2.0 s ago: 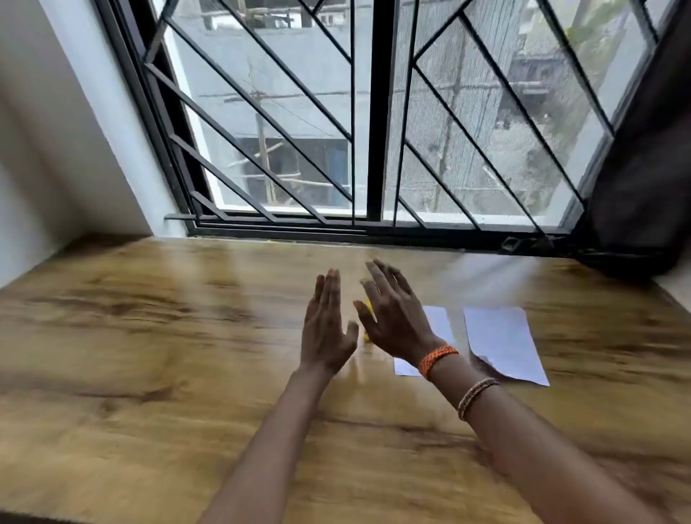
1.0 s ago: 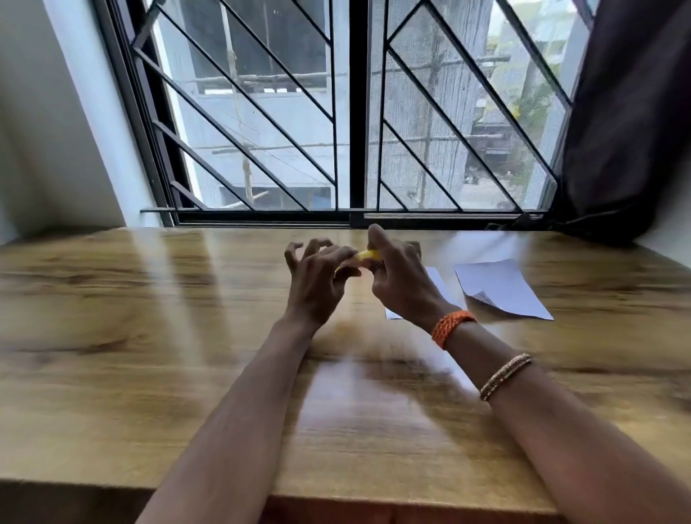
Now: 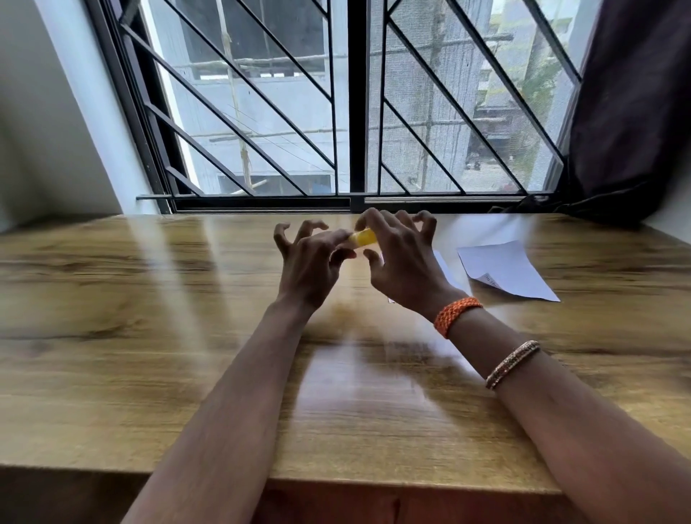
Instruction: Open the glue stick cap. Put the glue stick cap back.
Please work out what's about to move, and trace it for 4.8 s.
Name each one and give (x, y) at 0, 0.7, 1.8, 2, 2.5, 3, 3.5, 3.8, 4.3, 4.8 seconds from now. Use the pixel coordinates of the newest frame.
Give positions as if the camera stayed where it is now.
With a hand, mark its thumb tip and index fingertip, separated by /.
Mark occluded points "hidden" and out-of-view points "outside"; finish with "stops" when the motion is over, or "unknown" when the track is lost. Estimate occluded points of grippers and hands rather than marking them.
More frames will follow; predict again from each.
white glue stick with yellow base: (344, 244) (346, 243) (317, 238) (304, 225) (293, 222) (324, 206) (337, 208) (345, 213) (338, 210) (334, 213)
yellow glue stick cap: (365, 237) (369, 235) (374, 218) (340, 233) (320, 277) hidden hidden hidden hidden hidden
left hand: (348, 249)/(352, 232) (351, 246)/(352, 229) (326, 233)/(320, 237) (307, 228)/(302, 231) (299, 224)/(298, 225) (332, 198)/(342, 208) (345, 207)/(352, 205) (356, 210)/(363, 213) (347, 209)/(354, 206) (345, 205)/(350, 220)
right hand: (368, 251)/(361, 229) (352, 244)/(368, 219) (358, 216)/(359, 212) (318, 232)/(324, 233) (312, 283)/(307, 256) (337, 218)/(340, 209) (356, 215)/(362, 214) (373, 202)/(369, 216) (357, 219)/(363, 218) (350, 214)/(357, 211)

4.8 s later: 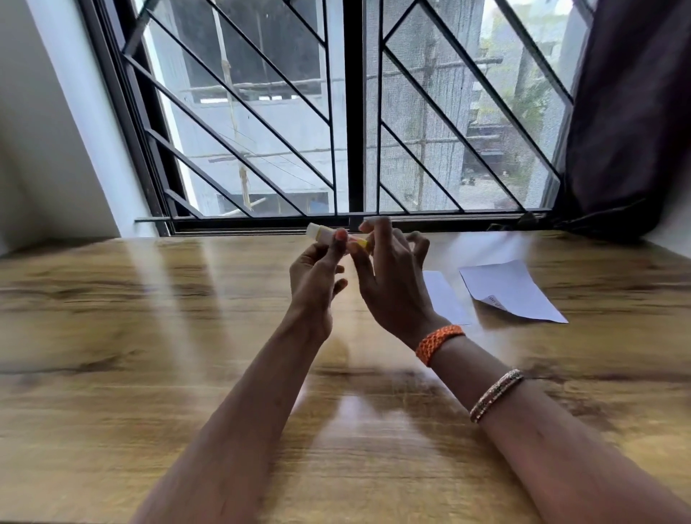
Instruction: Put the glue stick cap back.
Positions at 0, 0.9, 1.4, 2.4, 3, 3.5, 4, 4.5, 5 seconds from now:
left hand: (346, 229)/(352, 244) (336, 225)/(342, 238) (346, 231)/(362, 230) (339, 229)/(346, 232) (337, 231)/(345, 243) (336, 232)/(345, 238) (334, 226)/(337, 232) (347, 234)/(354, 234) (334, 221)/(346, 226)
right hand: (351, 239)/(359, 235) (354, 251)/(362, 234) (363, 234)/(369, 255) (346, 257)/(356, 237) (340, 252)/(354, 231) (353, 247)/(358, 257) (341, 255)/(354, 239) (372, 232)/(366, 251) (356, 249)/(359, 230)

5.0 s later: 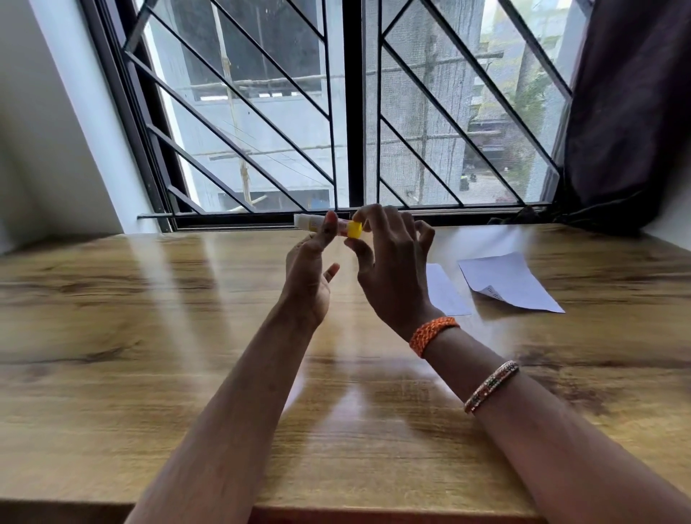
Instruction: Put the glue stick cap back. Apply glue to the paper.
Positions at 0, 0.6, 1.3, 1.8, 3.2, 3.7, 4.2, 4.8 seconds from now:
white glue stick with yellow base: (328, 226) (351, 227) (343, 225) (336, 222) (355, 230) (449, 215) (463, 218) (427, 227)
flat white paper sheet: (438, 288) (438, 288) (438, 288) (438, 288) (438, 288) (438, 288) (438, 278) (420, 294)
left hand: (334, 213)/(345, 218) (361, 232)/(365, 220) (352, 229)/(361, 222) (346, 222)/(350, 223) (367, 234)/(366, 239) (382, 272)/(386, 257) (415, 276)/(398, 265) (362, 284)/(358, 296)
right hand: (356, 241)/(358, 222) (393, 213)/(382, 253) (375, 218)/(370, 220) (355, 229)/(369, 207) (359, 220)/(345, 232) (432, 200)/(442, 202) (443, 209)/(450, 211) (413, 218)/(401, 232)

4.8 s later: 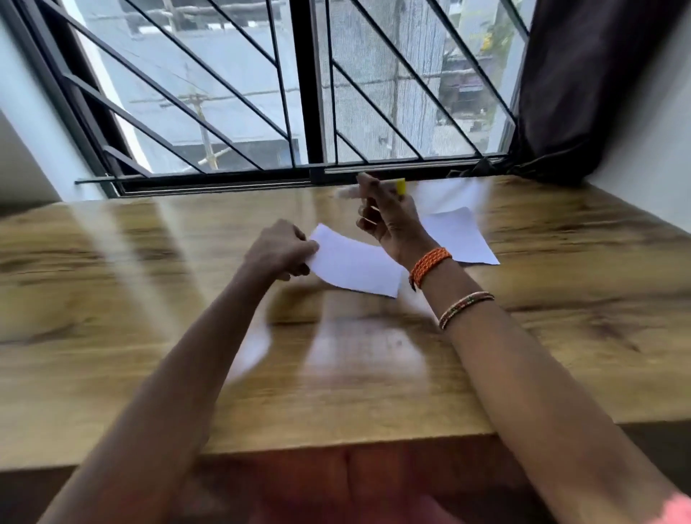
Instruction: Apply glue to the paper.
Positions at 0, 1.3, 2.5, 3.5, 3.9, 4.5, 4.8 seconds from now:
white glue stick with yellow base: (373, 190) (317, 245) (345, 244) (405, 248) (412, 245) (411, 249) (414, 256)
flat white paper sheet: (354, 263) (337, 296) (336, 295) (340, 298) stops
left hand: (312, 249)/(309, 261) (298, 296)/(307, 288) (300, 296)/(308, 287) (298, 296)/(302, 285) (313, 290)/(329, 272) (367, 291)/(373, 276) (370, 290)/(375, 272)
right hand: (358, 182)/(348, 195) (308, 258)/(309, 252) (334, 260)/(336, 255) (391, 263)/(392, 255) (397, 262)/(400, 255) (399, 263)/(398, 256) (398, 272)/(398, 265)

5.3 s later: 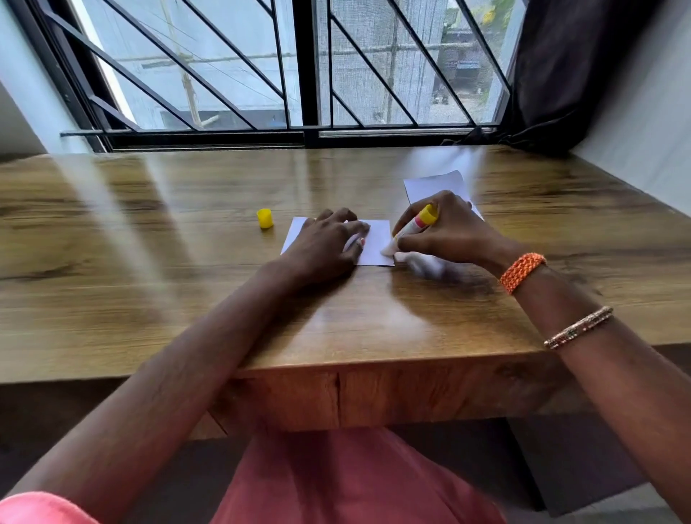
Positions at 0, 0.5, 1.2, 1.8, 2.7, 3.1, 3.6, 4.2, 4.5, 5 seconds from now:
white glue stick with yellow base: (411, 228) (424, 194) (391, 197) (372, 192) (363, 197) (363, 213) (365, 235) (373, 208) (381, 208) (380, 211)
flat white paper sheet: (340, 241) (344, 240) (325, 258) (330, 243) (336, 241) (337, 239) (336, 237) (340, 241) (337, 242) (331, 241)
left hand: (360, 239)/(367, 226) (335, 240)/(341, 231) (335, 268)/(351, 240) (342, 229)/(331, 224) (320, 227)/(335, 220) (320, 225)/(335, 217) (321, 226)/(335, 213) (328, 235)/(311, 229) (325, 226)/(304, 221) (351, 241)/(355, 231)
right hand: (395, 245)/(396, 239) (404, 203)/(404, 202) (367, 203)/(376, 198) (359, 202)/(363, 200) (354, 205)/(362, 205) (354, 220)/(362, 218) (359, 242)/(365, 241) (373, 203)/(369, 210) (374, 211)/(376, 212) (374, 214)/(380, 215)

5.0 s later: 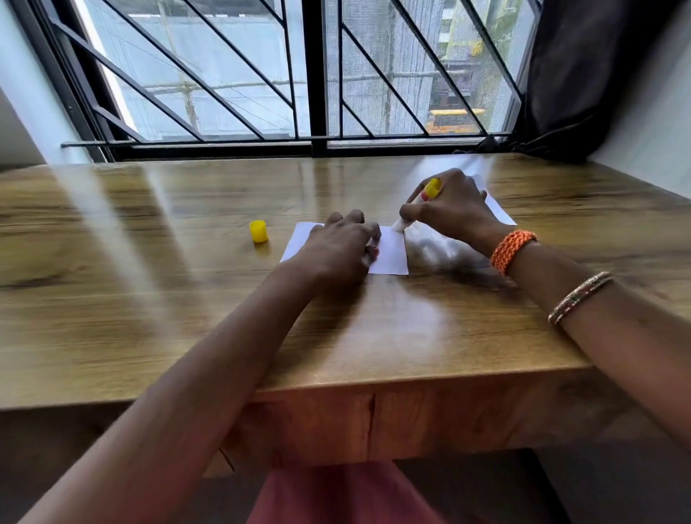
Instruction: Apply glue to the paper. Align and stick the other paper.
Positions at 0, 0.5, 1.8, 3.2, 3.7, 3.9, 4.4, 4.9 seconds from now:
white glue stick with yellow base: (418, 204) (422, 218) (333, 158) (249, 175) (250, 168) stops
white paper sheet with curled corner: (490, 203) (490, 203) (490, 203) (490, 203) (490, 203) (490, 203) (490, 203) (469, 193)
left hand: (375, 244)/(378, 235) (373, 244)/(380, 235) (229, 198)/(256, 191) (217, 202)/(234, 199) (231, 161)/(245, 172) (244, 170)/(260, 176) (349, 205)/(362, 212) (363, 207)/(375, 214)
right hand: (401, 214)/(406, 216) (403, 228)/(406, 229) (329, 179)/(322, 159) (245, 202)/(255, 166) (295, 167)/(295, 133) (318, 168)/(308, 142) (409, 197)/(413, 197) (435, 205)/(432, 208)

